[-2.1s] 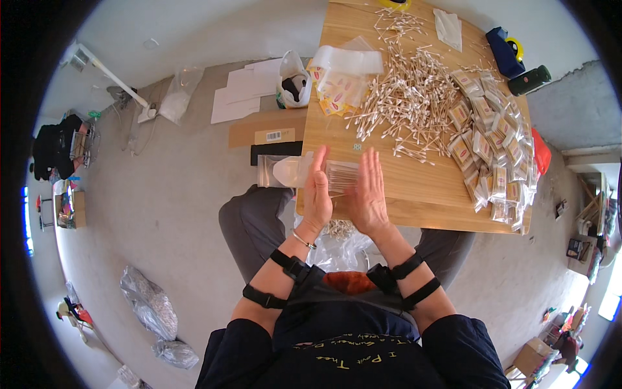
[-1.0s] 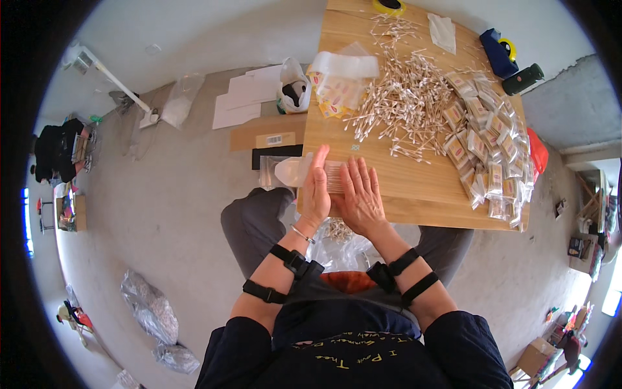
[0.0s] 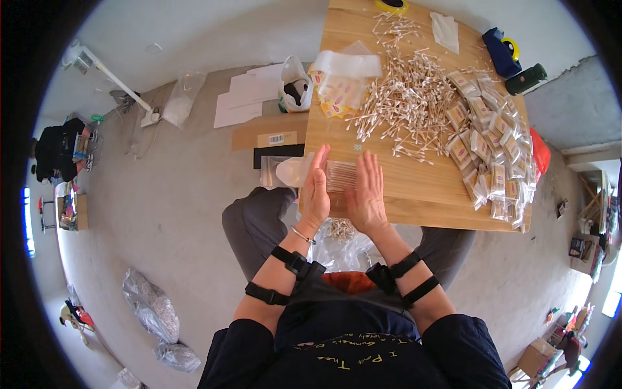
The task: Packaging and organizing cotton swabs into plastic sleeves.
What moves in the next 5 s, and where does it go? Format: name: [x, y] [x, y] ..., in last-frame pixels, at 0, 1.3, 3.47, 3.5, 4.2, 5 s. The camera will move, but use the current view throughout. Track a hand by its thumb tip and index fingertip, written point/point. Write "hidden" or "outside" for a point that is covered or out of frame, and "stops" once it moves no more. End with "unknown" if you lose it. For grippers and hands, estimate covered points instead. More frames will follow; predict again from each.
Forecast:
right hand: [348, 185]/[362, 156] [398, 148]/[402, 146] [329, 212]/[350, 168] [328, 213]/[349, 168] [340, 210]/[350, 166] [346, 207]/[352, 168]

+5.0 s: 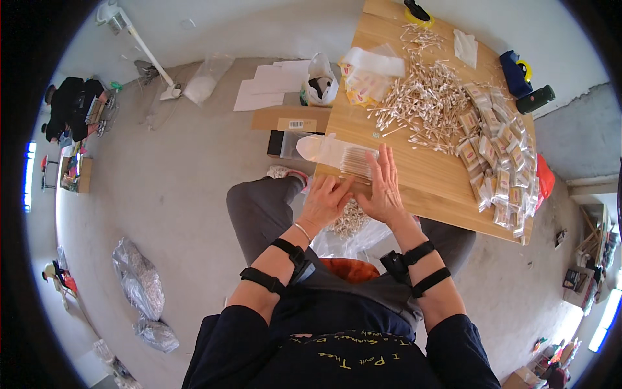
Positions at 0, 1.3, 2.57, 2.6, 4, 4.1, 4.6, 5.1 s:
left hand: [347, 195]/[352, 177] [369, 182]/[371, 186] [333, 174]/[330, 147] [334, 173]/[330, 145] [337, 173]/[335, 154] [341, 190]/[342, 171] [354, 198]/[349, 173] [358, 193]/[350, 169]
right hand: [357, 192]/[368, 154] [375, 200]/[367, 199] [361, 185]/[369, 168] [363, 185]/[371, 165] [340, 195]/[364, 156] [340, 195]/[363, 156] [349, 194]/[363, 154] unknown

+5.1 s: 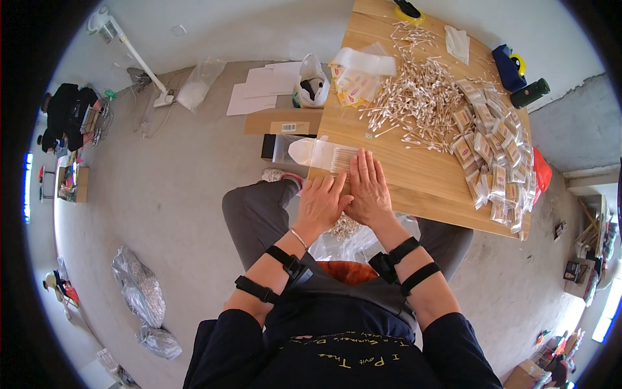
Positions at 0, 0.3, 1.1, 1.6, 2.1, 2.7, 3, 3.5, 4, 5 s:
single cotton swab: hidden hidden hidden hidden hidden hidden hidden [347, 149] [350, 129] [350, 129]
left hand: [353, 195]/[344, 171] [351, 195]/[344, 172] [352, 186]/[344, 164] [350, 183]/[344, 162] [349, 179]/[344, 158] [346, 174]/[344, 154] [344, 171]/[344, 153] [341, 148]/[342, 142] [331, 156]/[333, 140] [322, 147]/[331, 134]

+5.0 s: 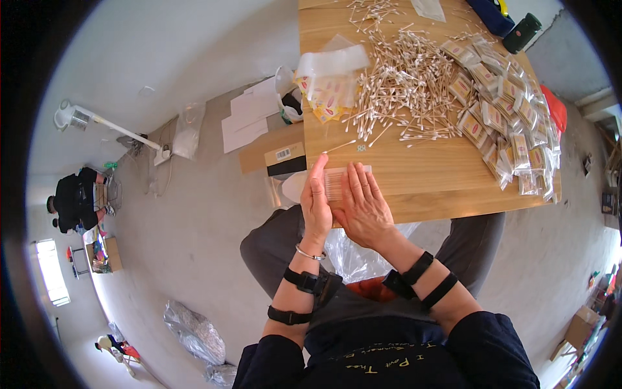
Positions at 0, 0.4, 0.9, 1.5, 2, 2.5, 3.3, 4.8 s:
bunch of aligned cotton swabs: [336, 185] [335, 184] [334, 186] [333, 186] [333, 186] [326, 186] [316, 187] [305, 187]
clear plastic sleeve: [288, 188] [288, 188] [288, 188] [288, 188] [288, 188] [298, 188] [302, 189] [304, 188]

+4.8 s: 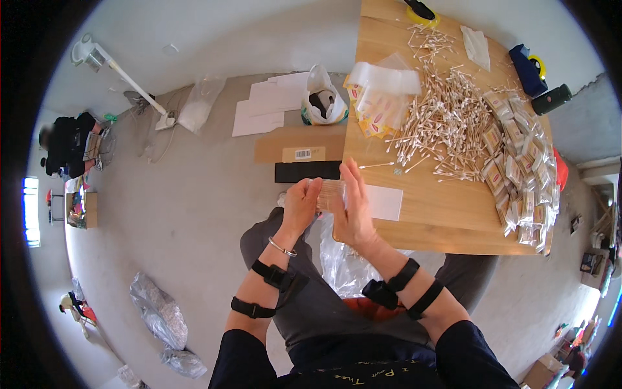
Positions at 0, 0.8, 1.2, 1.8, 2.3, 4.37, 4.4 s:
yellow and white paper label: hidden hidden hidden hidden [365, 118] [358, 196] [358, 196]
right hand: [337, 196]/[345, 163] [365, 139]/[369, 134] [367, 131]/[366, 118] [367, 130]/[371, 120] [369, 124]/[372, 115] [359, 187]/[359, 187] [359, 187]/[359, 187]

